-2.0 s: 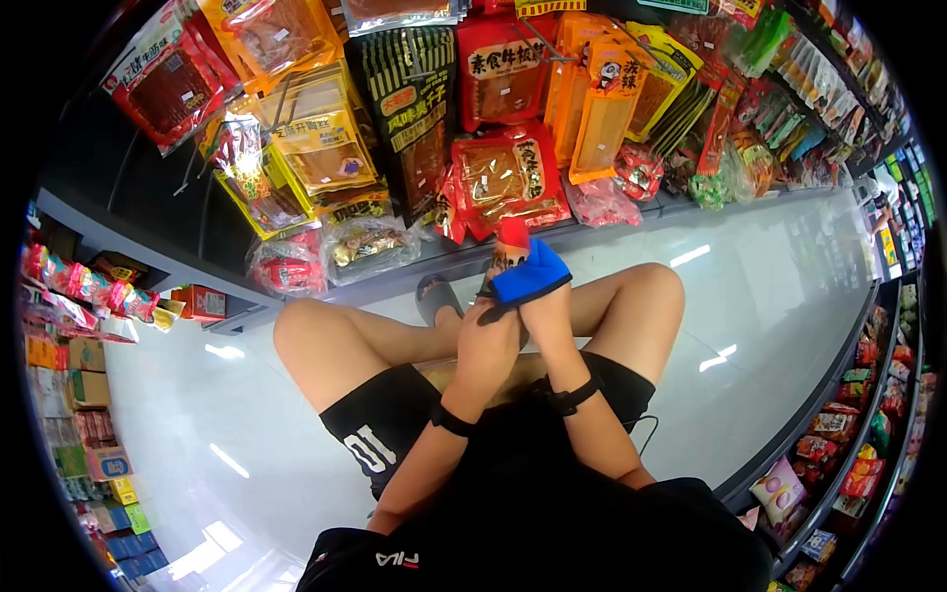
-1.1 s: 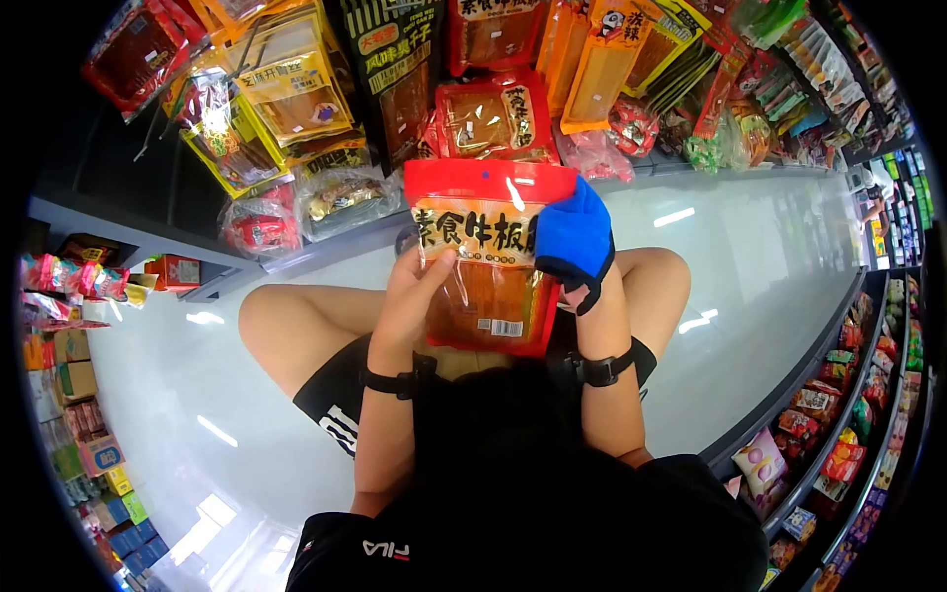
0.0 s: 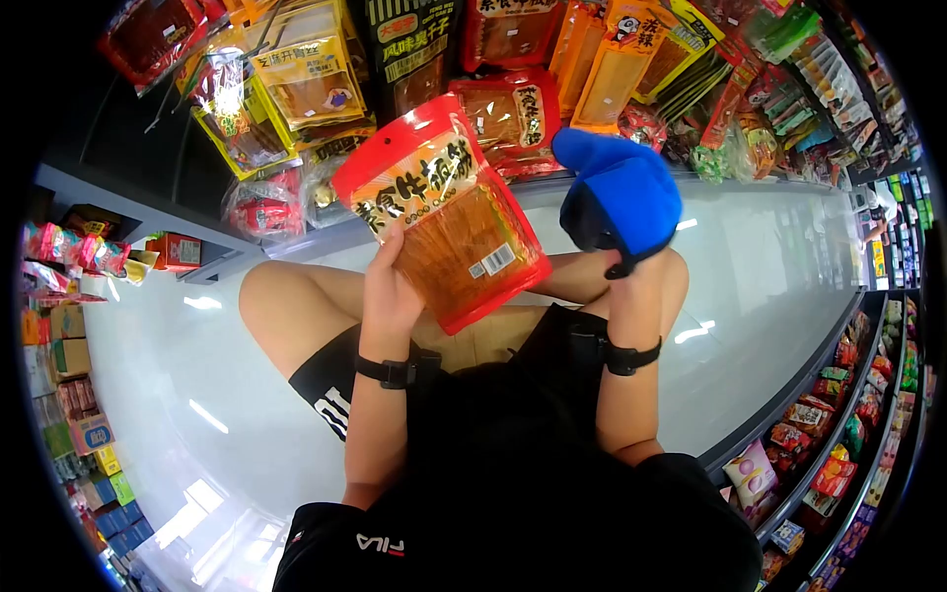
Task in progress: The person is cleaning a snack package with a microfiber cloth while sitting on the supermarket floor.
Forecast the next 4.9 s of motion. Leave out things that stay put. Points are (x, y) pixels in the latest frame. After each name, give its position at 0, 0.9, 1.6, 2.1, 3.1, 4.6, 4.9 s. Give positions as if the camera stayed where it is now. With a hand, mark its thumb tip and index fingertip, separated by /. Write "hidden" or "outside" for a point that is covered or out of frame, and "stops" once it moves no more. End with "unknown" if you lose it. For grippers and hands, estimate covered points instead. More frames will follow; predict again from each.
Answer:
red snack package: (442, 215) (416, 194) (416, 204) (422, 205) (420, 211) (413, 211) (408, 205)
blue and grey microfiber cloth: (621, 197) (463, 224) (467, 226) (475, 231) (466, 249) (467, 259) (460, 232)
left hand: (394, 221)/(416, 204) (441, 229)/(447, 208) (423, 229)/(443, 215) (439, 228)/(447, 209) (393, 219)/(439, 204) (372, 212)/(417, 181) (416, 221)/(457, 221)
right hand: (592, 172)/(595, 175) (448, 238)/(447, 201) (449, 255)/(438, 222) (462, 243)/(459, 218) (442, 244)/(444, 221) (418, 252)/(452, 179) (421, 243)/(423, 218)

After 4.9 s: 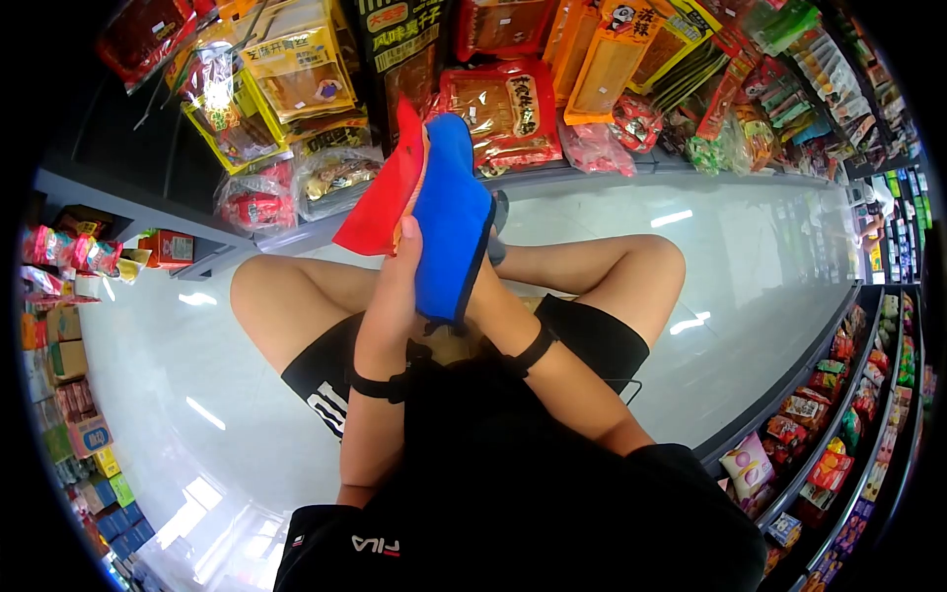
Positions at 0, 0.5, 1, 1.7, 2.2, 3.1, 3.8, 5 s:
red snack package: (397, 195) (392, 200) (392, 190) (379, 184) (410, 186) (387, 210) (425, 226) (470, 321)
blue and grey microfiber cloth: (451, 222) (449, 230) (451, 239) (466, 247) (505, 240) (455, 227) (482, 212) (466, 197)
left hand: (405, 211)/(448, 211) (379, 213)/(422, 194) (347, 209)/(391, 179) (312, 213)/(356, 173) (330, 214)/(378, 174) (401, 216)/(452, 202) (454, 238)/(469, 221) (470, 270)/(477, 272)
right hand: (411, 234)/(413, 208) (413, 244)/(416, 217) (407, 238)/(426, 183) (438, 197)/(433, 154) (459, 194)/(470, 159) (420, 254)/(418, 220) (446, 242)/(453, 179) (447, 211)/(444, 188)

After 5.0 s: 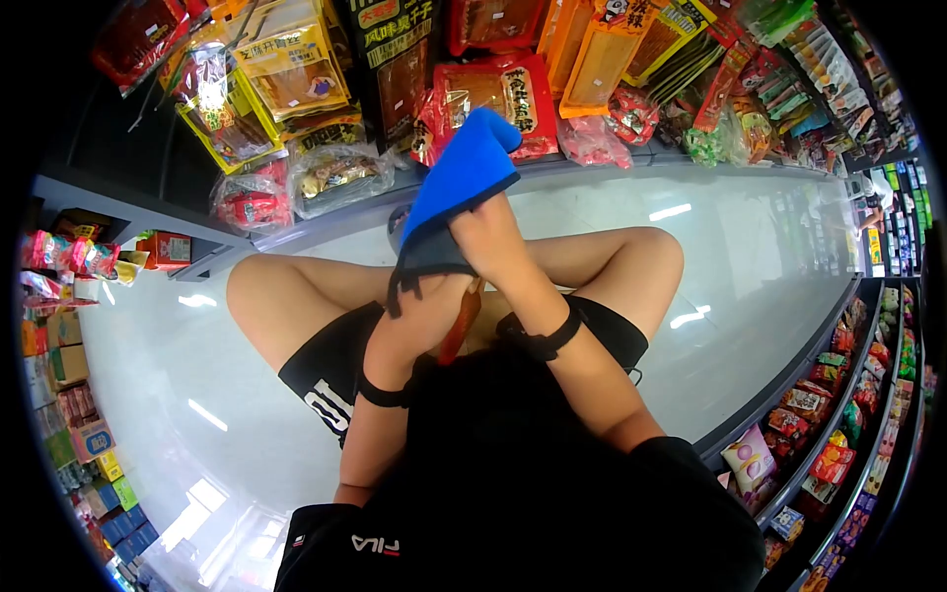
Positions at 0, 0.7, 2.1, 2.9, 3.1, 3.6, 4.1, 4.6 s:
red snack package: (465, 314) (464, 304) (473, 212) (462, 223) (459, 225) (453, 232) (466, 206) (452, 208)
blue and grey microfiber cloth: (459, 189) (472, 181) (524, 206) (468, 259) (466, 258) (500, 214) (503, 215) (547, 199)
left hand: (463, 263)/(471, 265) (468, 278)/(468, 277) (371, 206)/(364, 192) (478, 232)/(472, 206) (472, 229)/(468, 207) (366, 207)/(397, 200) (492, 244)/(466, 193) (407, 212)/(441, 197)
right hand: (440, 203)/(437, 180) (464, 187)/(459, 170) (518, 185)/(514, 167) (467, 248)/(455, 236) (466, 247)/(454, 233) (519, 190)/(511, 176) (521, 190)/(506, 174) (610, 173)/(558, 143)

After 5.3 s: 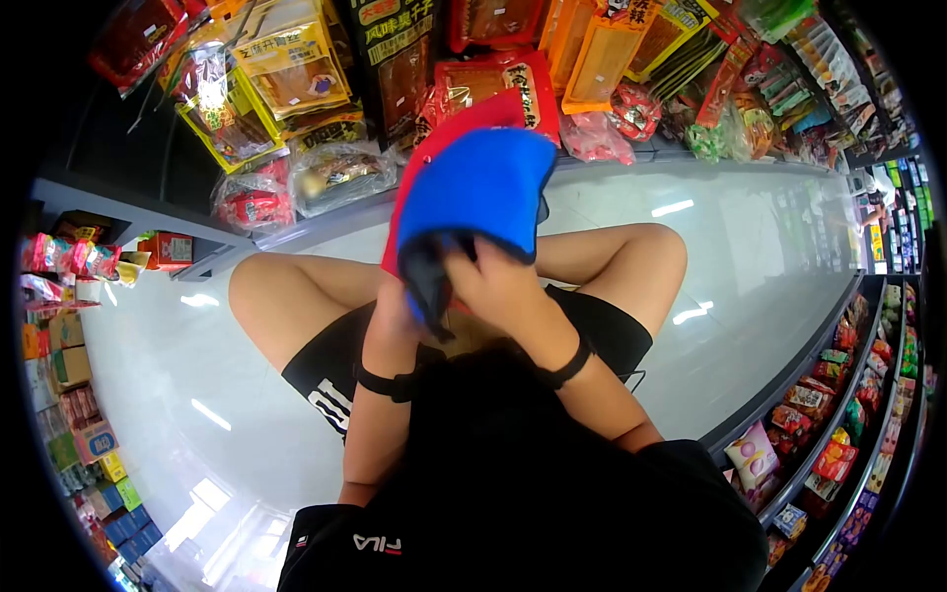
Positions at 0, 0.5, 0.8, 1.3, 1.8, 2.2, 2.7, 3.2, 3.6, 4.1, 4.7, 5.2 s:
red snack package: (429, 155) (413, 132) (395, 244) (402, 280) (414, 225) (364, 165) (378, 214) (379, 201) (406, 216) (352, 209) (396, 219) (372, 196)
blue and grey microfiber cloth: (473, 197) (446, 220) (432, 193) (432, 212) (449, 191) (420, 223) (459, 205) (438, 207) (467, 203) (405, 217) (466, 227) (481, 224)
left hand: (401, 241)/(437, 207) (380, 228)/(401, 206) (400, 227)/(430, 199) (368, 217)/(421, 185) (410, 219)/(418, 179) (389, 223)/(426, 201) (316, 245)/(364, 190) (363, 239)/(394, 198) (359, 240)/(405, 197) (349, 241)/(376, 210) (332, 247)/(368, 203) (287, 244)/(324, 187)
right hand: (443, 244)/(440, 218) (413, 293)/(398, 261) (406, 222)/(406, 173) (441, 278)/(432, 231) (410, 201)/(409, 167) (416, 266)/(417, 224) (420, 165)/(403, 154) (413, 210)/(399, 207) (445, 158)/(421, 144) (388, 217)/(389, 188) (439, 192)/(421, 187) (462, 185)/(442, 180)

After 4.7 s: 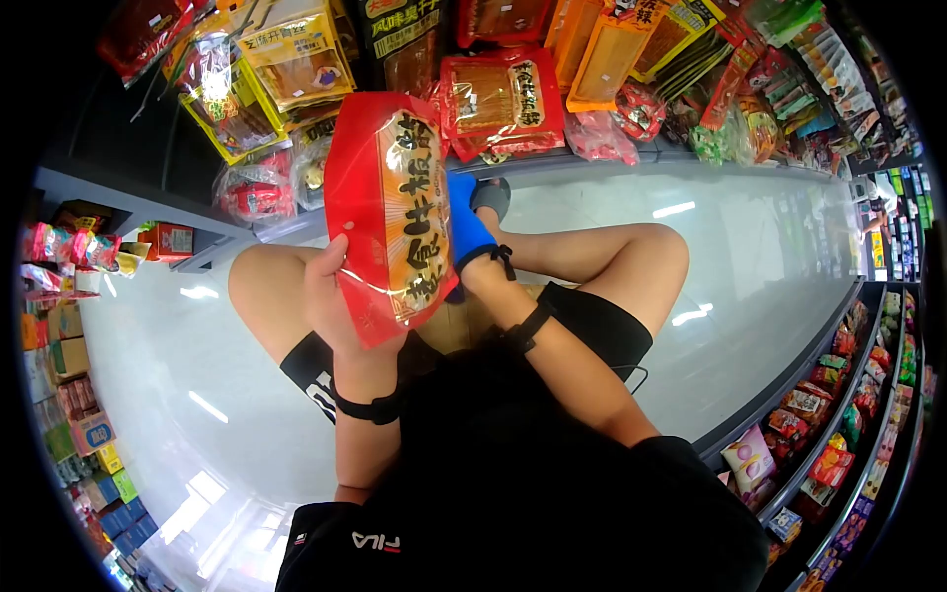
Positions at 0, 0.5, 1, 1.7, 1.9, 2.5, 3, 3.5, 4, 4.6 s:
red snack package: (400, 212) (376, 188) (372, 182) (342, 179) (343, 160) (370, 154) (366, 150) (362, 148) (373, 167) (395, 205)
blue and grey microfiber cloth: (469, 222) (484, 219) (505, 213) (519, 205) (426, 214) (433, 216) (415, 227) (411, 198) (454, 214) (519, 209)
left hand: (334, 238)/(372, 195) (289, 234)/(328, 178) (379, 264)/(366, 198) (300, 218)/(333, 174) (315, 221)/(363, 170) (363, 211)/(403, 176) (348, 205)/(394, 180) (357, 210)/(396, 182) (343, 199)/(385, 173) (322, 211)/(365, 178)
right hand: (443, 186)/(425, 181) (465, 180)/(445, 175) (477, 204)/(492, 166) (491, 187)/(484, 179) (408, 219)/(400, 178) (407, 244)/(408, 192) (404, 260)/(382, 220) (394, 238)/(383, 204) (439, 205)/(436, 174) (494, 164)/(478, 171)

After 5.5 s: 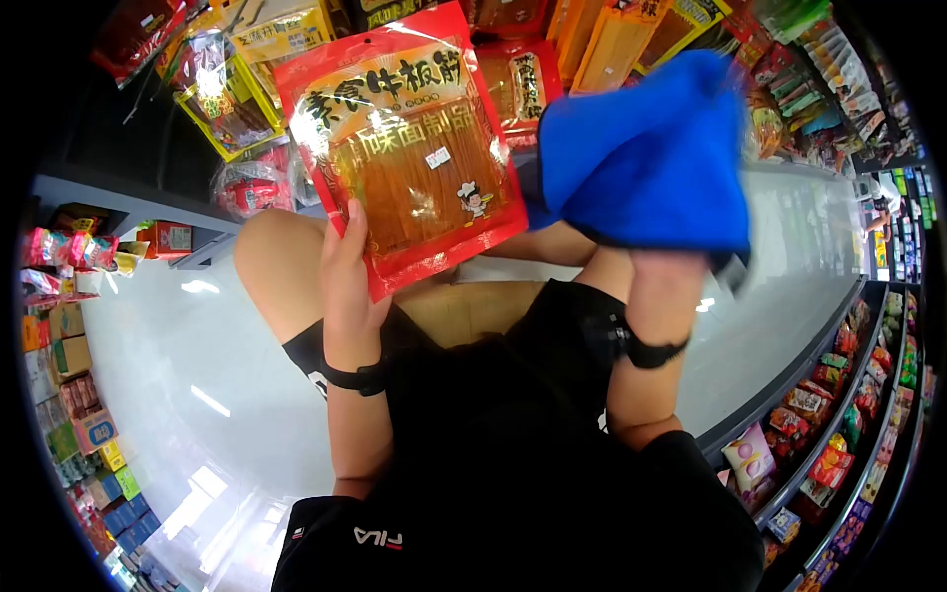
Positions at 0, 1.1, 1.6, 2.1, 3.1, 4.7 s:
red snack package: (404, 151) (416, 150) (470, 168) (445, 184) (393, 175) (432, 158)
blue and grey microfiber cloth: (648, 163) (467, 181) (573, 196) (533, 200) (449, 197) (549, 221)
left hand: (354, 202)/(365, 173) (402, 204)/(429, 182) (383, 197)/(415, 180) (397, 194)/(424, 173) (416, 203)/(448, 193) (354, 205)/(395, 160)
right hand: (612, 166)/(641, 126) (481, 162)/(450, 155) (577, 174)/(560, 156) (548, 187)/(518, 176) (419, 246)/(418, 193) (516, 186)/(496, 174)

